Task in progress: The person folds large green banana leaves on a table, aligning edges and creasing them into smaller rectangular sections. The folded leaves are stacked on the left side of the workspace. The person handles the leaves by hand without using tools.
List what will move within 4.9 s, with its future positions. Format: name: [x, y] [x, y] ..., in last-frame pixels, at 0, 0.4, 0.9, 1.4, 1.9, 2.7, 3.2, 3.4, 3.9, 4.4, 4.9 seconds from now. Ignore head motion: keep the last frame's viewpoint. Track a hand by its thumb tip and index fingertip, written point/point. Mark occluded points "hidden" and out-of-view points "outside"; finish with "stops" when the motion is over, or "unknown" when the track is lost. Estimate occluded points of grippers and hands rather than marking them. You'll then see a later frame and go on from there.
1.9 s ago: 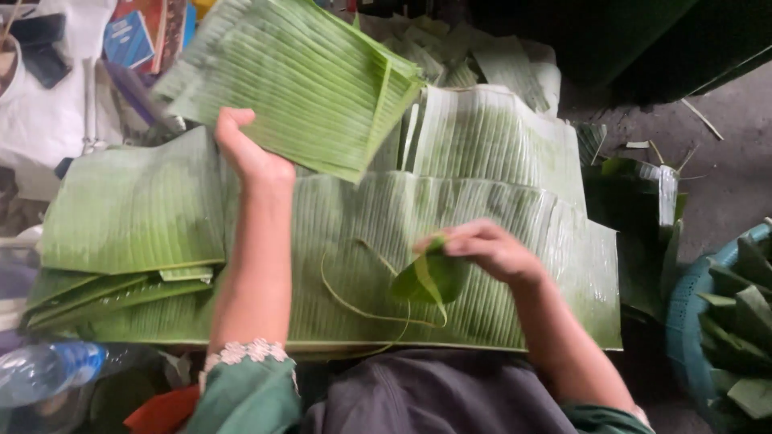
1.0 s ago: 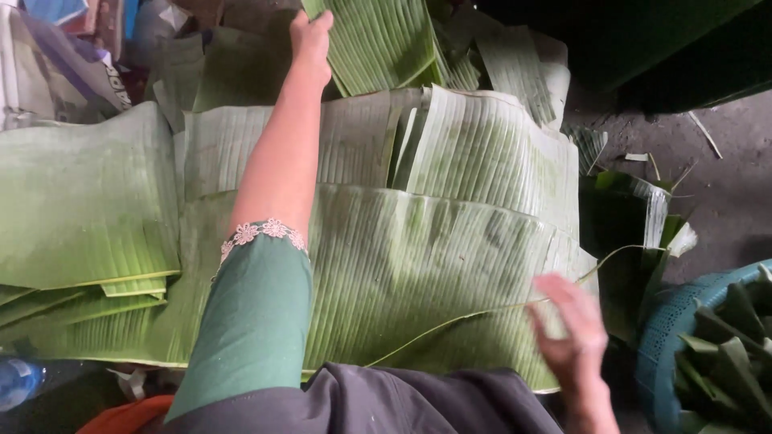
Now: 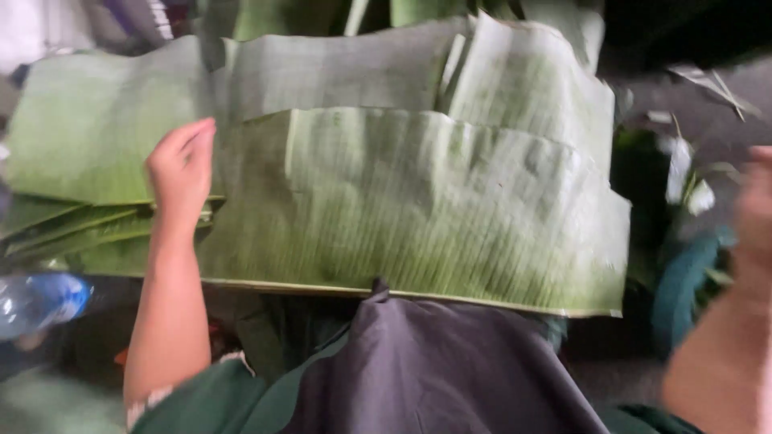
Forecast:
long glossy banana leaf: [416, 211] [416, 211] [440, 211] [491, 208] [484, 197] [475, 185] [474, 187] [474, 186] [465, 176] [477, 180] [467, 183]
left hand: [206, 132]/[207, 124] [229, 227]/[225, 217] [253, 242]/[249, 223] [271, 239]/[260, 219] [347, 245]/[337, 219] [330, 202]/[307, 203] [347, 212]/[303, 211] [347, 217]/[310, 213] [287, 190]/[269, 186] [340, 195]/[319, 193] [344, 203]/[319, 210]
right hand: [727, 178]/[725, 170] [619, 305]/[596, 324] [655, 292]/[640, 285] [748, 277]/[764, 306] unknown

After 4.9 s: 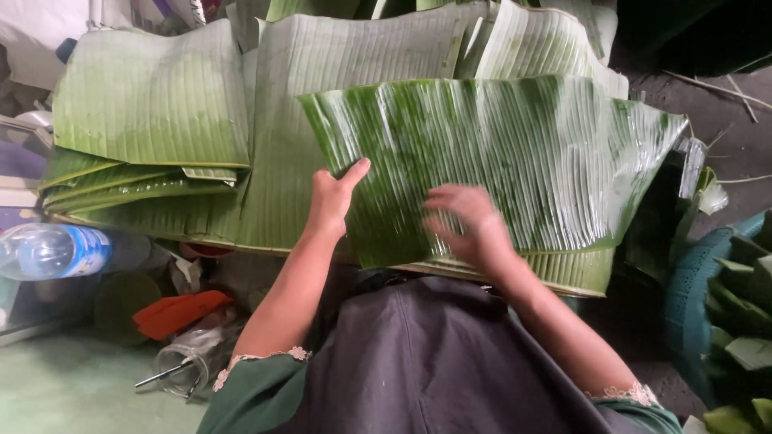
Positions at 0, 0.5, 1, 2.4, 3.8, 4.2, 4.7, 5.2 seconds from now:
long glossy banana leaf: [482, 169] [475, 159] [438, 146] [466, 172] [484, 182] [462, 181] [458, 179] [415, 173]
left hand: [367, 165]/[342, 175] [376, 170]/[359, 183] [307, 134]/[284, 133] [385, 171]/[352, 182] [379, 142]/[353, 163] [382, 176]/[350, 180] [393, 183]/[372, 174] [336, 156]/[314, 140]
right hand: [426, 225]/[425, 205] [443, 188]/[461, 188] [462, 229]/[459, 188] [459, 196]/[473, 195] [403, 264]/[389, 223] [474, 199]/[486, 196] [464, 196]/[476, 197] [456, 259]/[461, 199]

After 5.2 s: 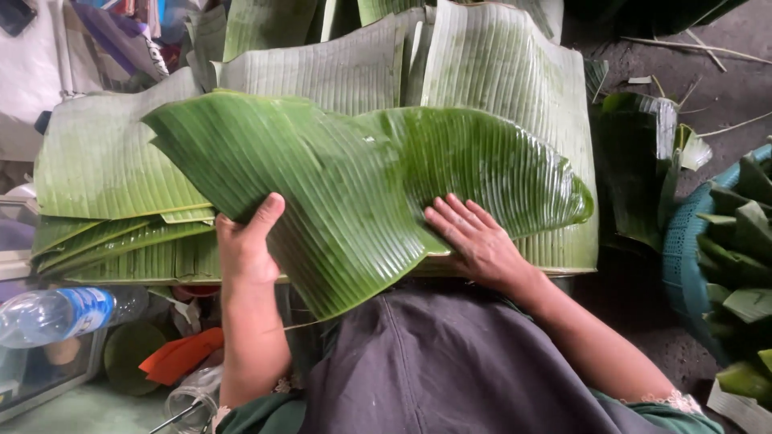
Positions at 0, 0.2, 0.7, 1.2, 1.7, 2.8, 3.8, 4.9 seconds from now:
long glossy banana leaf: [374, 193] [372, 199] [407, 179] [404, 193] [396, 201] [268, 202] [282, 193] [364, 93]
banana leaf tip scrap: hidden hidden hidden hidden hidden [444, 138] hidden [697, 129]
left hand: [290, 192]/[268, 180] [272, 177]/[256, 174] [350, 173]/[338, 172] [358, 194]/[342, 197] [368, 206]/[358, 210] [317, 210]/[316, 178] [368, 265]/[333, 205] [331, 176]/[318, 163]
right hand: [433, 268]/[428, 208] [462, 253]/[441, 222] [500, 236]/[474, 206] [400, 278]/[393, 238] [446, 204]/[458, 203] [382, 214]/[360, 201] [593, 94]/[584, 66] [388, 143]/[380, 137]

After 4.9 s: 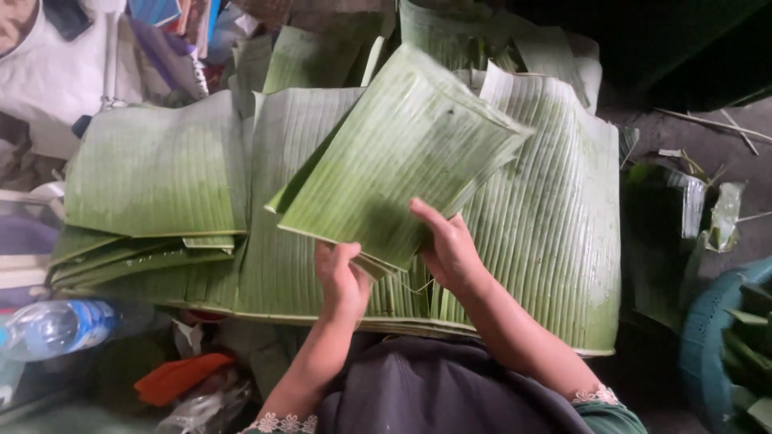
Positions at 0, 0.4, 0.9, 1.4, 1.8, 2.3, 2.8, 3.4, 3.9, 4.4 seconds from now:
long glossy banana leaf: [398, 157] [406, 145] [395, 156] [357, 128] [278, 58] [435, 18] [427, 36] [435, 46] stops
short thin leaf rib strip: hidden hidden hidden hidden [553, 238] [607, 287] [643, 230] hidden hidden hidden
left hand: [354, 232]/[342, 217] [301, 236]/[344, 204] [357, 191]/[353, 183] [330, 155]/[324, 157] [265, 77]/[257, 80] [405, 7]/[397, 11] [400, 74]/[378, 46] [404, 80]/[381, 48] [283, 133]/[286, 122] [197, 281]/[193, 273]
right hand: [414, 203]/[406, 193] [415, 203]/[423, 196] [421, 199]/[420, 183] [443, 197]/[445, 240] [594, 232]/[588, 229] [656, 271]/[653, 321] [700, 210]/[672, 258] [671, 218]/[687, 242] [616, 329]/[619, 350] [458, 323]/[461, 303]

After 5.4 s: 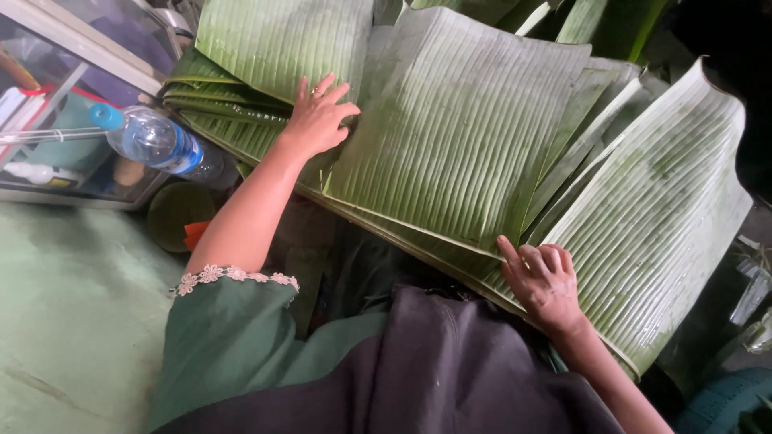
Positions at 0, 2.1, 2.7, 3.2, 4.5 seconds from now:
large pale banana leaf: [283, 46] [356, 78] [543, 205] [550, 198] [556, 192]
wide ribbed banana leaf: [639, 223] [769, 229] stops
right hand: [505, 259]/[502, 239] [648, 231]/[653, 180] outside [508, 240]/[510, 209] [450, 172]/[453, 171]

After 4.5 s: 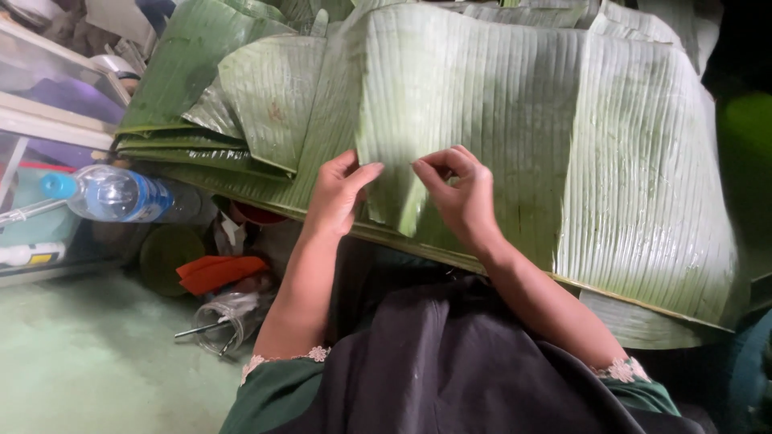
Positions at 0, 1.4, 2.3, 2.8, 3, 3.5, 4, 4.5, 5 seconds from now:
large pale banana leaf: [537, 157] [526, 177] [526, 177] [518, 167] [522, 173] [518, 176] [519, 175] stops
narrow torn leaf strip: [410, 207] [291, 148] [463, 190] hidden hidden hidden hidden hidden hidden
left hand: [380, 166]/[376, 154] [266, 153]/[256, 137] [418, 202]/[388, 136] [350, 140]/[314, 118] [365, 135]/[354, 128] [368, 146]/[354, 141] [356, 161]/[341, 161] [361, 157]/[343, 160] [369, 163]/[354, 157]
right hand: [419, 166]/[422, 165] [510, 217]/[515, 176] [456, 200]/[451, 183] [652, 131]/[645, 124] [531, 173]/[539, 165] [447, 169]/[455, 169] stops

